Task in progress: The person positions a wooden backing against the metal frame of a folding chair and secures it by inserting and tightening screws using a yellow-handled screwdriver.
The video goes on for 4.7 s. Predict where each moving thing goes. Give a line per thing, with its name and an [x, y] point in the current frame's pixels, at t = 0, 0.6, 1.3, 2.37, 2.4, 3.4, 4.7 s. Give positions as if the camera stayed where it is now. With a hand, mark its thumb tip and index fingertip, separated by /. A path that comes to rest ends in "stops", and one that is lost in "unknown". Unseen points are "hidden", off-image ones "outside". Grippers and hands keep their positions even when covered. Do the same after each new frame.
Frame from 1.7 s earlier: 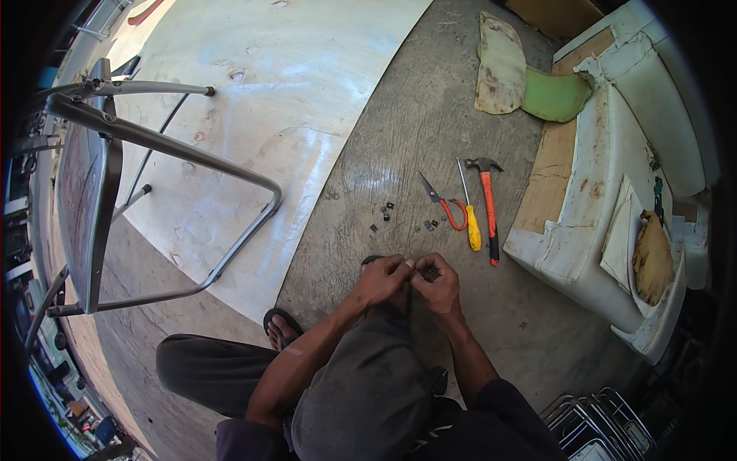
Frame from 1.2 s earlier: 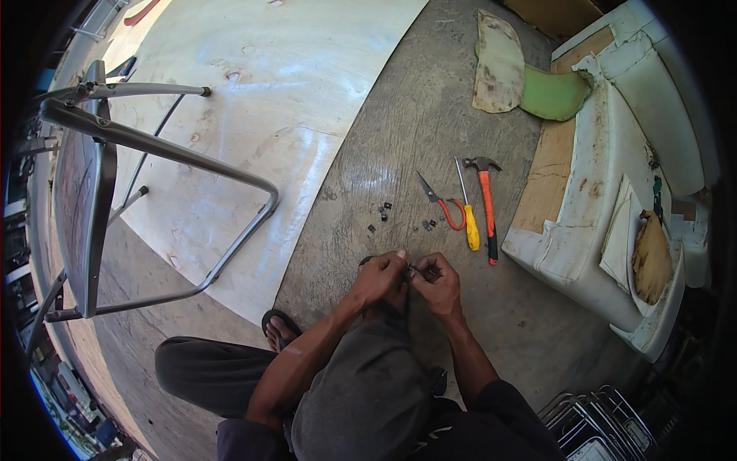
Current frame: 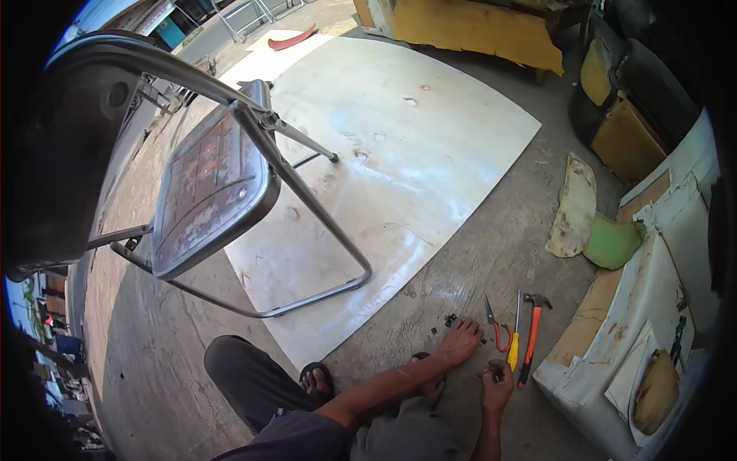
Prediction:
metal folding chair: [207, 179] [207, 179] [207, 179] [209, 176] [212, 175] [189, 174] [236, 160]
yellow-handled screwdriver: [515, 339] [515, 339] [515, 339] [515, 339] [515, 339] [515, 339] [61, 362]
small dark screw: [496, 371] [222, 169] [50, 121] hidden hidden hidden hidden
right hand: [485, 371]/[490, 363] [240, 173]/[238, 153] [61, 118]/[59, 103] [70, 87]/[77, 79] [69, 87]/[75, 79] [151, 127]/[176, 108] [274, 289]/[254, 231]

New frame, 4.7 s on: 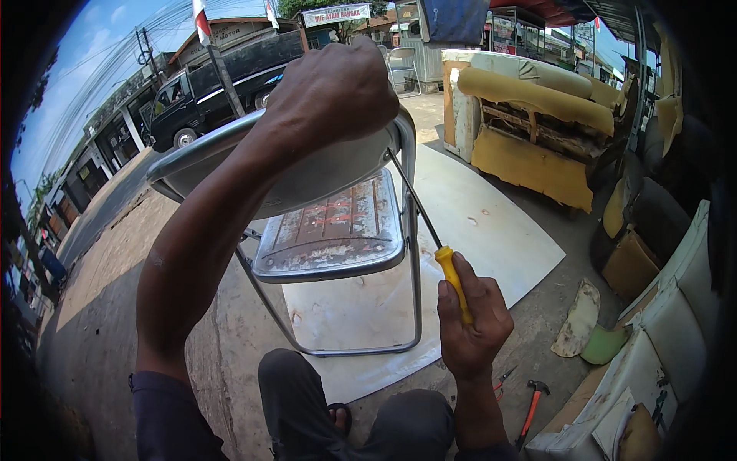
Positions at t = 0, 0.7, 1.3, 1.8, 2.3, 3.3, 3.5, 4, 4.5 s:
metal folding chair: [334, 225] [324, 220] [325, 224] [315, 234] [306, 239] [304, 246] [292, 245] [296, 238] [316, 193]
yellow-handled screwdriver: [442, 252] [422, 222] [406, 221] [365, 232] [313, 234] [319, 225] [312, 235] [317, 230] [400, 119]
left hand: [366, 84]/[354, 80] [371, 87]/[360, 84] [380, 93]/[367, 89] [388, 98]/[374, 96] [388, 100]/[382, 98] [401, 100]/[392, 88] [406, 94]/[391, 79] [398, 98]/[388, 80] [352, 60]/[355, 67]
right hand: [445, 289]/[462, 258] [437, 263]/[453, 227] [456, 255]/[469, 223] [471, 231]/[475, 216] [470, 246]/[484, 214] [476, 235]/[474, 226] [477, 250]/[482, 222] [465, 250]/[479, 213] [451, 264]/[467, 239]

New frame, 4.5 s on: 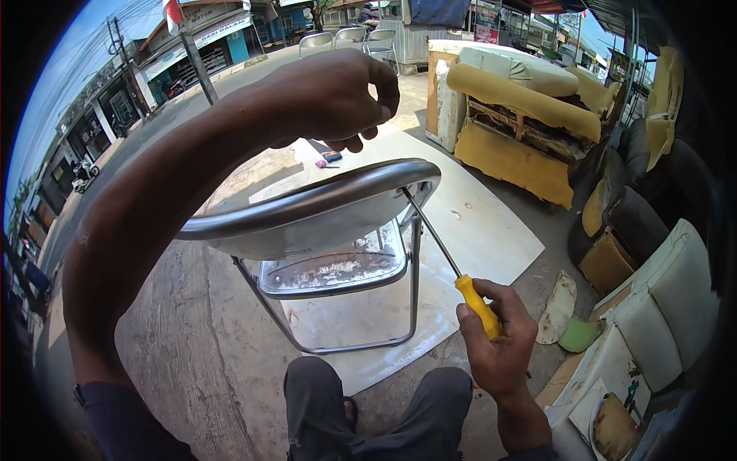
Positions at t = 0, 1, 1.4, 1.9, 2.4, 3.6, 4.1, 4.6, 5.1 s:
metal folding chair: [334, 256] [321, 180] [327, 173] [327, 172] [339, 173] [380, 188] [374, 185] [364, 178] [353, 176]
yellow-handled screwdriver: [463, 282] [495, 328] [491, 324] [487, 338] [475, 326] [461, 312] [456, 319] [463, 331] [471, 331]
plywood backrest panel: hidden [274, 230] [278, 216] [280, 219] [287, 207] [303, 152] [296, 149] [311, 174] [307, 185]
left hand: [365, 107]/[365, 110] [379, 213]/[390, 209] [392, 217]/[391, 204] [421, 235]/[396, 200] [407, 234]/[391, 201] [390, 226]/[380, 199] [390, 228]/[379, 203] [396, 232]/[388, 200] [400, 238]/[393, 202]
right hand: [455, 311]/[468, 289] [500, 353]/[512, 321] [495, 350]/[507, 315] [496, 359]/[493, 343] [494, 342]/[487, 315] [482, 331]/[476, 307] [483, 329]/[475, 314] [480, 342]/[475, 329] [490, 338]/[480, 326]

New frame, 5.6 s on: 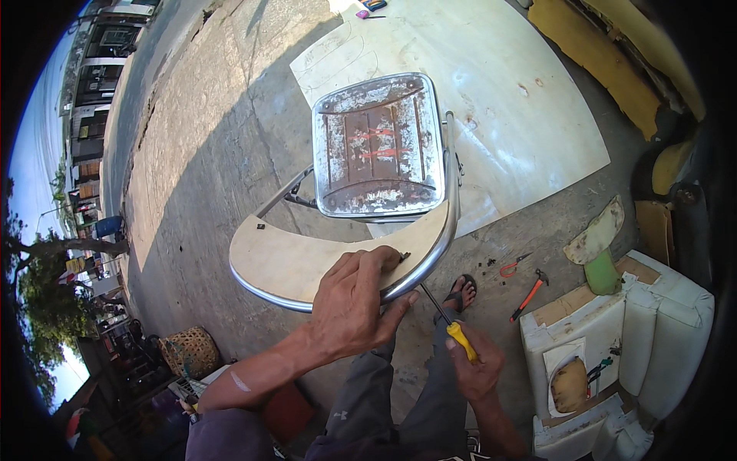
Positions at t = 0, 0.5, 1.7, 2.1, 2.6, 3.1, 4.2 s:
metal folding chair: [374, 171] [369, 170] [372, 171] [367, 169] [355, 179] [341, 179] [397, 191]
yellow-handled screwdriver: [453, 328] [447, 337] [446, 333] [454, 324] [491, 349] [460, 358] [441, 379]
plywood backrest panel: [322, 263] [320, 261] [324, 264] [321, 264] [343, 271] [341, 274] [478, 278]
left hand: [408, 298]/[394, 252] [409, 297]/[397, 258] [412, 298]/[397, 262] [419, 300]/[399, 261] [259, 298]/[250, 252] [271, 298]/[255, 257] [350, 306]/[351, 276]
right hand: [452, 345]/[458, 325] [447, 354]/[445, 339] [444, 352]/[445, 329] [454, 337]/[463, 317] [483, 364]/[492, 353] [447, 372]/[460, 362] [426, 389]/[440, 380]

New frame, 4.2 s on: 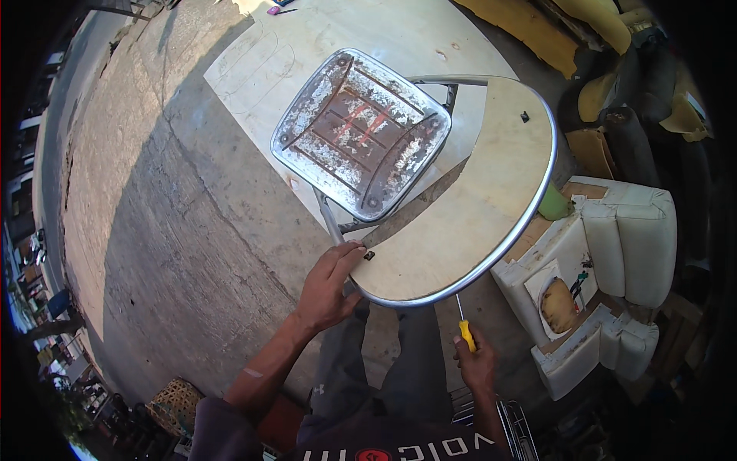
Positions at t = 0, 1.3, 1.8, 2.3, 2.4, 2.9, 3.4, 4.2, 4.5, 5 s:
metal folding chair: [380, 156] hidden [385, 134] [388, 156] [394, 157] [367, 138] [400, 138] stops
yellow-handled screwdriver: [464, 325] [451, 257] [447, 259] [427, 274] [427, 275] [457, 277] [494, 272] [507, 267] stops
plywood backrest panel: [478, 213] hidden hidden hidden hidden hidden [513, 213] [515, 214] [512, 214] [509, 217]
right hand: [456, 339]/[463, 327] [449, 264]/[453, 260] [446, 272]/[458, 259] [428, 287]/[436, 274] [425, 289]/[434, 273] [459, 285]/[466, 286] [486, 282]/[500, 269] [497, 269]/[510, 264] [494, 256]/[503, 253] [499, 255]/[507, 251]

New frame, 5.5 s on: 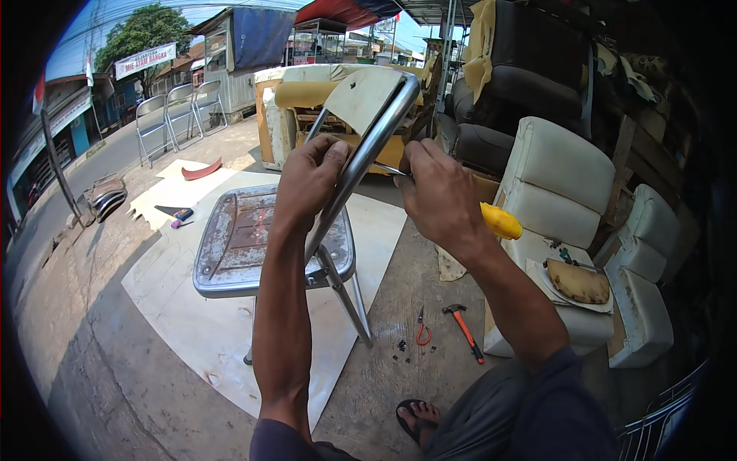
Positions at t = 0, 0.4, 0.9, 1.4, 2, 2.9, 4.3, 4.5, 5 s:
metal folding chair: [305, 242] [311, 237] [304, 239] [293, 236] [281, 240] [281, 240] [261, 242] stops
yellow-handled screwdriver: [463, 204] [458, 205] hidden hidden hidden [432, 358] [372, 166] [372, 159] [368, 179]
small dark screw: hidden hidden hidden [370, 178] [442, 361] hidden hidden hidden hidden
left hand: [347, 145]/[352, 157] [349, 144]/[350, 152] [333, 148]/[331, 154] [305, 156]/[301, 159] [417, 359]/[415, 358] [424, 349]/[423, 347] [309, 132]/[301, 125] [301, 128]/[295, 123] [305, 132]/[301, 126]
right hand: [408, 173]/[411, 167] [395, 169]/[393, 159] [365, 161]/[367, 161] [374, 187]/[376, 182] [446, 359]/[447, 358] [429, 361]/[433, 358] [353, 160]/[347, 153] [352, 161]/[347, 154] [353, 170]/[356, 154]

